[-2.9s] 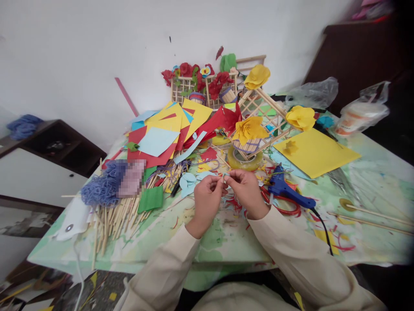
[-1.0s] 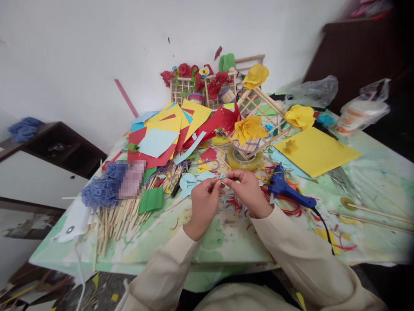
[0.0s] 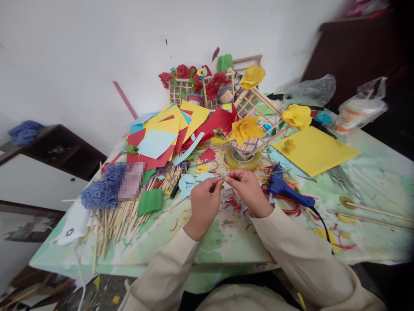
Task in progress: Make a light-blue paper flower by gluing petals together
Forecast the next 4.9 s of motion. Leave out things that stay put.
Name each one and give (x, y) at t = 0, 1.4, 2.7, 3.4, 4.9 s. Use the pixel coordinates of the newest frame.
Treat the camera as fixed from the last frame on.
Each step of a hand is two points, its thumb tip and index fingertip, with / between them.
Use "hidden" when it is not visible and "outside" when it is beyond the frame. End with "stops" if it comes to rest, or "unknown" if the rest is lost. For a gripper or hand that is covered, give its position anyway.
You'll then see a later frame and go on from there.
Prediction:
blue hot glue gun: (283, 187) (283, 187) (281, 186) (292, 183) (246, 196)
right hand: (224, 178)/(225, 183) (222, 178)/(221, 180) (293, 202)/(292, 189) (291, 194)/(296, 176) (241, 205)/(244, 193)

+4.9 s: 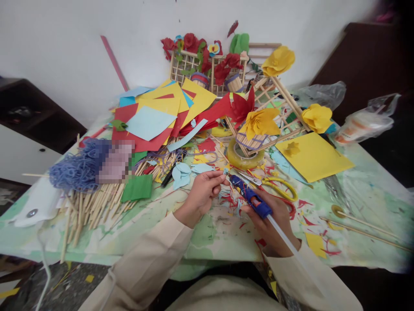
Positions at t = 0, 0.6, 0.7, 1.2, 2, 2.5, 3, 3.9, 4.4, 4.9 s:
small light-blue paper strip: (226, 173) (226, 173) (226, 173) (223, 171) (225, 169) (234, 179) (233, 179) (234, 183) (229, 173) (236, 177)
blue hot glue gun: (252, 197) (252, 197) (251, 197) (264, 196) (278, 185) (287, 193) stops
left hand: (229, 176)/(227, 176) (229, 176)/(227, 175) (229, 175)/(227, 175) (227, 174)/(223, 172) (225, 173)/(222, 173) (236, 182)/(236, 185) (235, 182)/(235, 187) (237, 187)/(236, 186) (230, 178)/(224, 171) (235, 187)/(234, 179)
right hand: (242, 204)/(246, 192) (243, 204)/(246, 191) (242, 204)/(246, 192) (254, 202)/(258, 190) (271, 186)/(272, 178) (236, 180)/(233, 178) (234, 181)/(232, 179) (234, 182)/(233, 182) (233, 184)/(228, 180) (228, 188)/(229, 201)

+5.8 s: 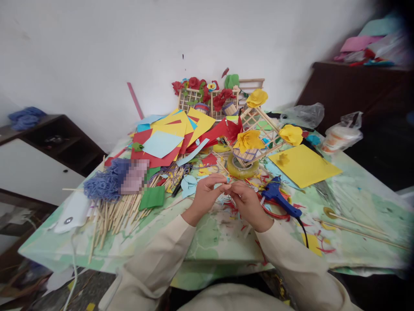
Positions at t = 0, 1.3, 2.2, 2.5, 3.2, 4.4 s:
small light-blue paper strip: (228, 181) (228, 180) (234, 184) (234, 185) (236, 187) (233, 182)
left hand: (231, 186)/(228, 184) (227, 182)/(230, 180) (232, 187)/(235, 185) (232, 188)/(236, 187) stops
right hand: (228, 190)/(225, 197) (232, 195)/(229, 178) (241, 185)/(235, 182) (240, 187)/(234, 184) (240, 190)/(239, 187) (243, 191)/(232, 184)

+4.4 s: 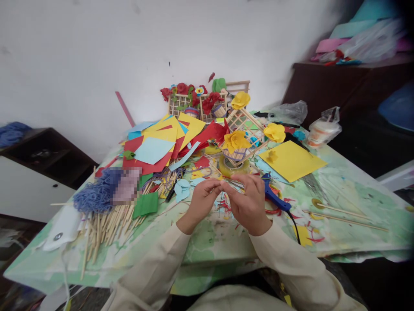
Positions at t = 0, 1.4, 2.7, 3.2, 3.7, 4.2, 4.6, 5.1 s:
left hand: (224, 185)/(227, 187) (225, 189)/(226, 196) (225, 188)/(228, 190) (224, 190)/(227, 188) (223, 190)/(227, 188) stops
right hand: (232, 190)/(221, 184) (234, 193)/(224, 184) (233, 199)/(225, 186) (234, 199)/(225, 188) (230, 202)/(223, 189) (227, 205)/(223, 189) (229, 201)/(225, 183) (226, 200)/(224, 182)

